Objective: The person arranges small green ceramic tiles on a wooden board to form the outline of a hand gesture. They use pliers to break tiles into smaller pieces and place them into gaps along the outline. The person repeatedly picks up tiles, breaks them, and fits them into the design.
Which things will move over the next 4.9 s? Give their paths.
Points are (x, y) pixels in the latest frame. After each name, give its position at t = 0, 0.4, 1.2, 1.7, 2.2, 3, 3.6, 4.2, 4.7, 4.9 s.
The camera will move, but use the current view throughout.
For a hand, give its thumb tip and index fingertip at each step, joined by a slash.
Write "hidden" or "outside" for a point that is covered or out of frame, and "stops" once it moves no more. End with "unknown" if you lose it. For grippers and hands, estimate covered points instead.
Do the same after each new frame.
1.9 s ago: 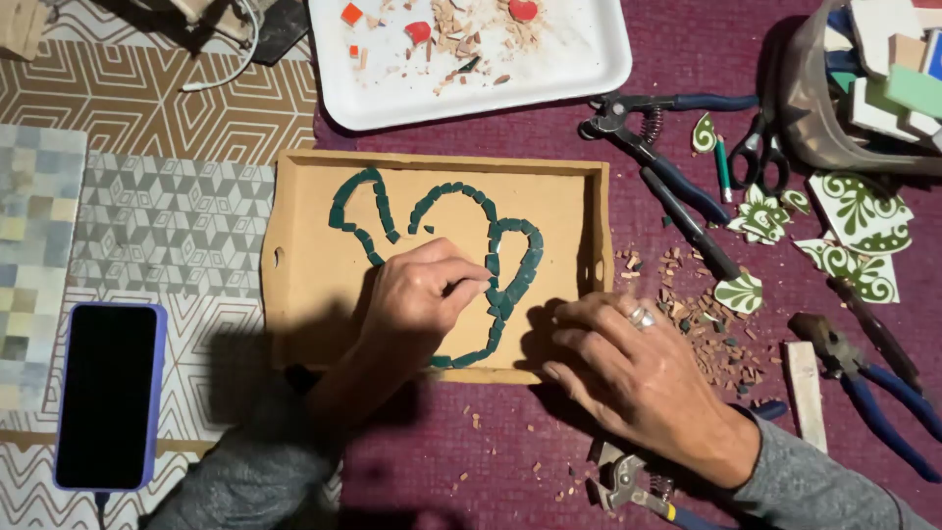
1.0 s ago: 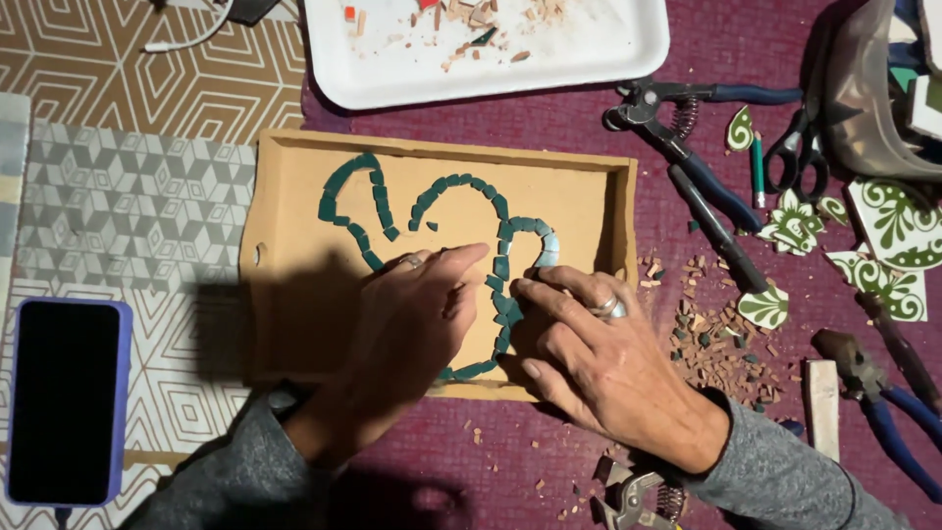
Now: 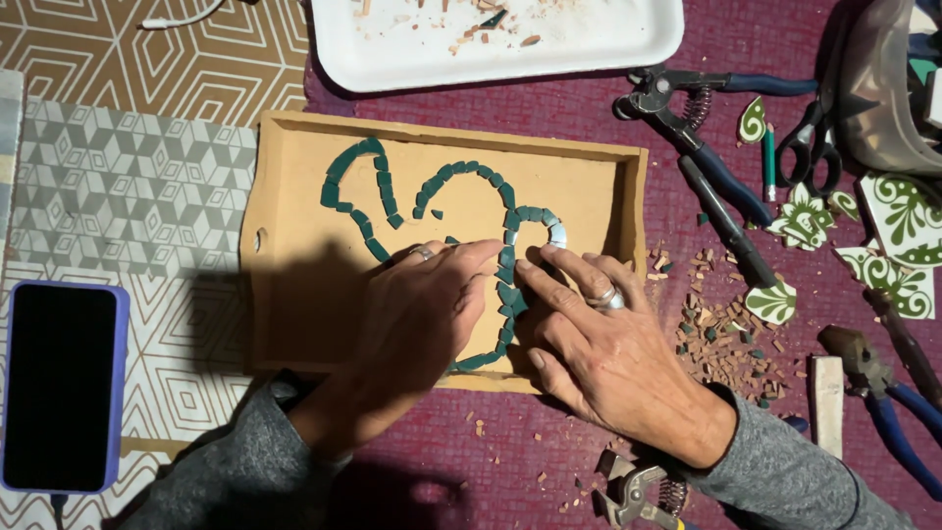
left hand: (479, 285)/(492, 243) (479, 281)/(488, 243) (448, 304)/(485, 280) (447, 323)/(486, 296) (452, 316)/(481, 300) (448, 313)/(477, 303) (495, 317)/(511, 299) (497, 314)/(512, 298) (502, 314)/(509, 311) (504, 315)/(514, 314)
right hand: (529, 351)/(539, 332) (528, 349)/(543, 333) (643, 272)/(668, 196) (626, 272)/(648, 201) (617, 279)/(636, 201) (611, 285)/(630, 204) (598, 284)/(627, 208) stops

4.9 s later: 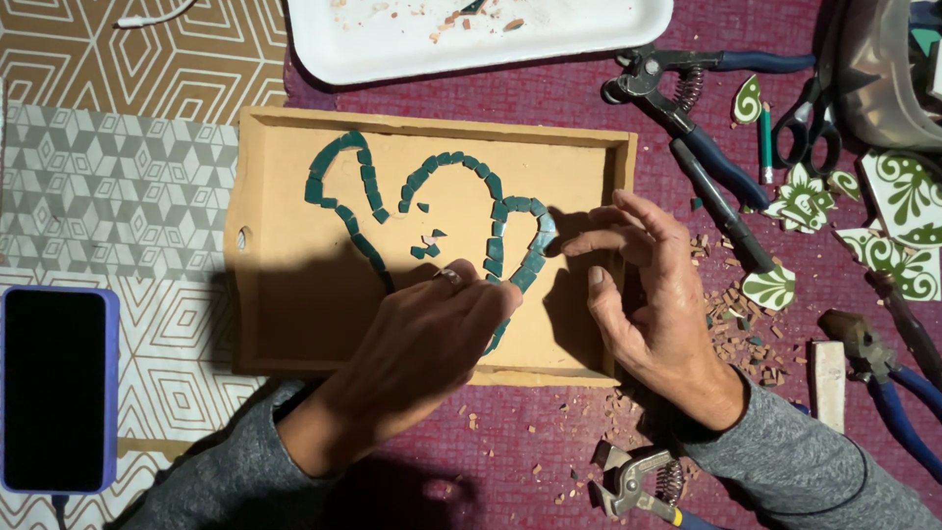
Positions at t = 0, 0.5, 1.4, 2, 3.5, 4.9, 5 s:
left hand: (498, 310)/(507, 309) (506, 320)/(508, 312) (483, 308)/(494, 287) (465, 311)/(477, 278) (508, 324)/(511, 307) (472, 311)/(487, 280) (470, 309)/(485, 278)
right hand: (596, 279)/(621, 195) (567, 352)/(585, 359) (556, 341)/(563, 348) (554, 351)/(563, 348) (575, 324)/(594, 330) (568, 320)/(587, 325) (567, 321)/(585, 325)

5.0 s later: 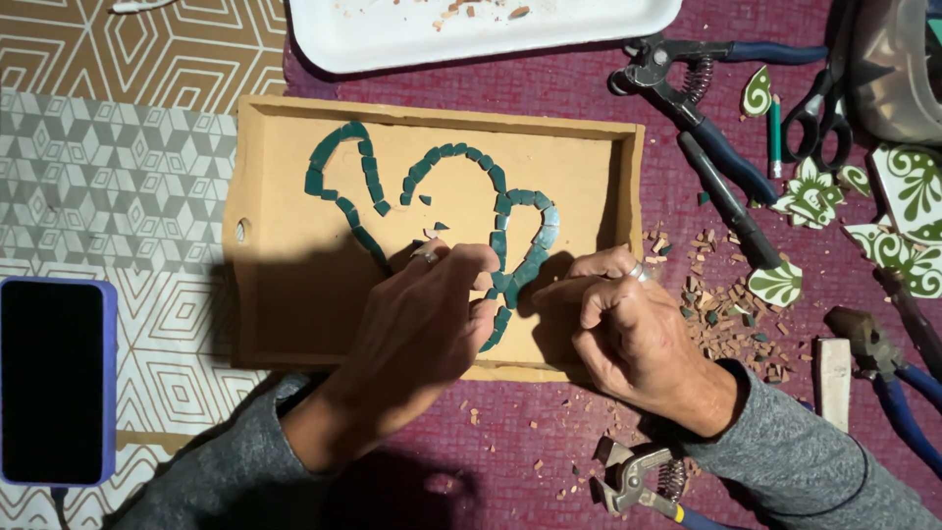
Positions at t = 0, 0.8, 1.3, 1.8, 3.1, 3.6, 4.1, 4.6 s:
tile nippers with blue and yellow handles: (661, 493) (661, 493) (661, 493) (661, 493) (748, 465) (747, 456) (743, 464) (729, 462)
small dark green tile piece: (493, 293) (493, 296) (508, 306) (672, 399) (678, 431) (670, 445) (660, 444) hidden
left hand: (474, 306)/(489, 275) (478, 303)/(488, 281) (488, 319)/(510, 288) (662, 421)/(676, 399) (673, 442)/(682, 424) (664, 455)/(686, 450) (654, 449)/(673, 446) (641, 446)/(654, 438)
right hand: (572, 319)/(591, 324) (578, 323)/(593, 324) (662, 455)/(656, 422) outside/(765, 430) (774, 514)/(778, 446) (787, 506)/(790, 431) (789, 505)/(784, 442) (775, 509)/(774, 459)

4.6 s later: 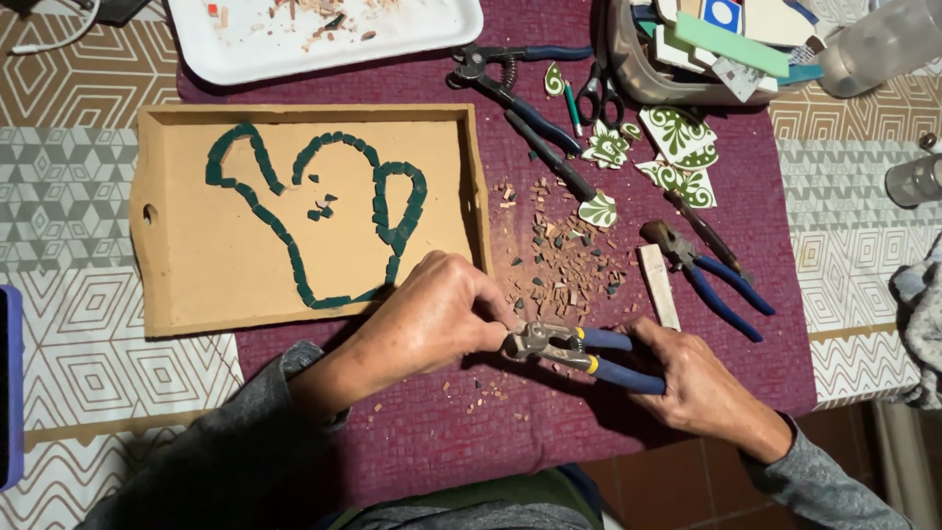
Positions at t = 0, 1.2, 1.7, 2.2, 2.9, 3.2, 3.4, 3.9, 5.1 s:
tile nippers with blue and yellow handles: (584, 350) (565, 381) (530, 383) stops
small dark green tile piece: hidden (530, 331) (383, 233) (342, 247) (343, 263) stops
left hand: (505, 337)/(514, 330) (519, 333)/(531, 324) (367, 238)/(384, 226) (323, 255)/(344, 257) (333, 272)/(336, 276) (337, 266)/(324, 286) (315, 268)/(327, 284) (328, 258)/(325, 250) (330, 264)/(329, 259)
right hand: (639, 393)/(626, 354) (601, 411)/(610, 352) (568, 441)/(589, 325) (522, 356)/(493, 291) (437, 284)/(428, 262) (435, 285)/(424, 266) (436, 287)/(424, 266) (432, 292)/(421, 271) (428, 293)/(415, 274)

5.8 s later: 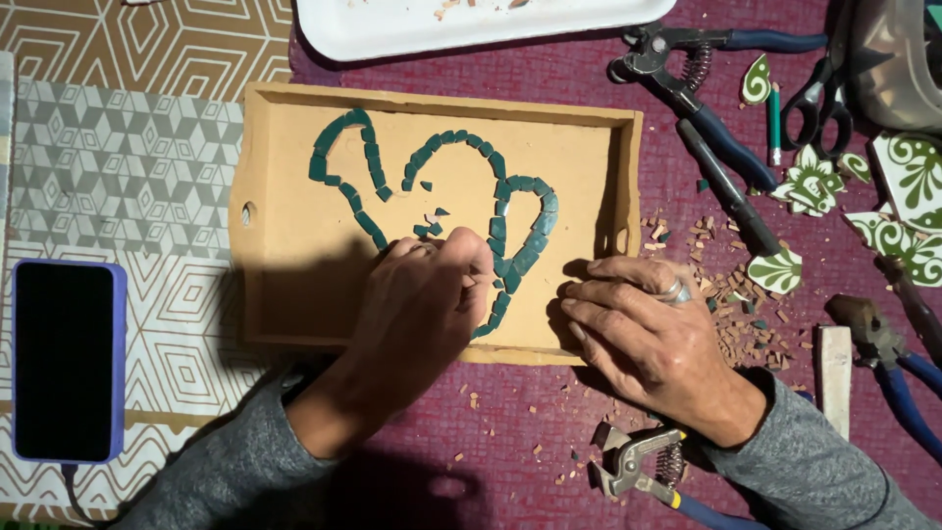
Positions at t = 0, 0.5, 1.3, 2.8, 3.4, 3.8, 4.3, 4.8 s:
small dark green tile piece: (497, 283) (500, 281) (501, 279) (508, 258) stops
left hand: (470, 274)/(476, 283) (469, 283)/(479, 285) (470, 280)/(480, 288) (366, 187)/(383, 168) (375, 187)/(395, 184) (398, 208)/(417, 196) (432, 248)/(457, 238) (464, 296)/(495, 284)
right hand: (572, 328)/(563, 304) (573, 327)/(563, 306) (573, 329)/(562, 306) (569, 365)/(583, 354) (561, 398)/(595, 378) (561, 386)/(528, 324) (563, 387)/(527, 331) (559, 386)/(590, 363)

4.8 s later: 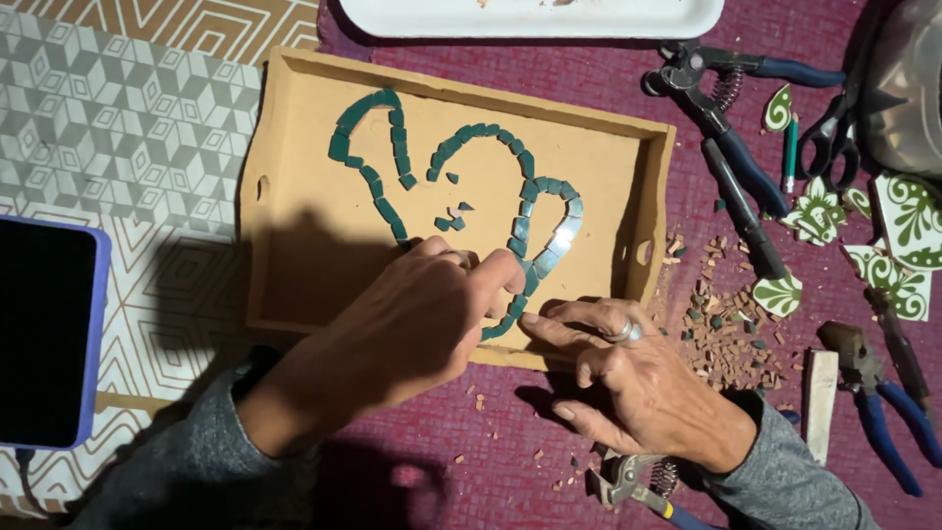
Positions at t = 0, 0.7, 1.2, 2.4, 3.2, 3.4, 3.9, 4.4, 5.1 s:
left hand: (477, 303)/(509, 293) (472, 293)/(496, 304) (481, 294)/(501, 302) (415, 189)/(442, 167) (369, 130)/(393, 85) (369, 159)/(409, 104) (417, 222)/(482, 144) (430, 218)/(484, 163) (457, 229)/(478, 204)
right hand: (560, 399)/(594, 379) (561, 404)/(589, 383) (556, 394)/(579, 353) (559, 410)/(592, 383) (558, 420)/(567, 378) (557, 423)/(570, 381) (553, 424)/(570, 376) (550, 420)/(563, 367) (552, 409)/(572, 379)

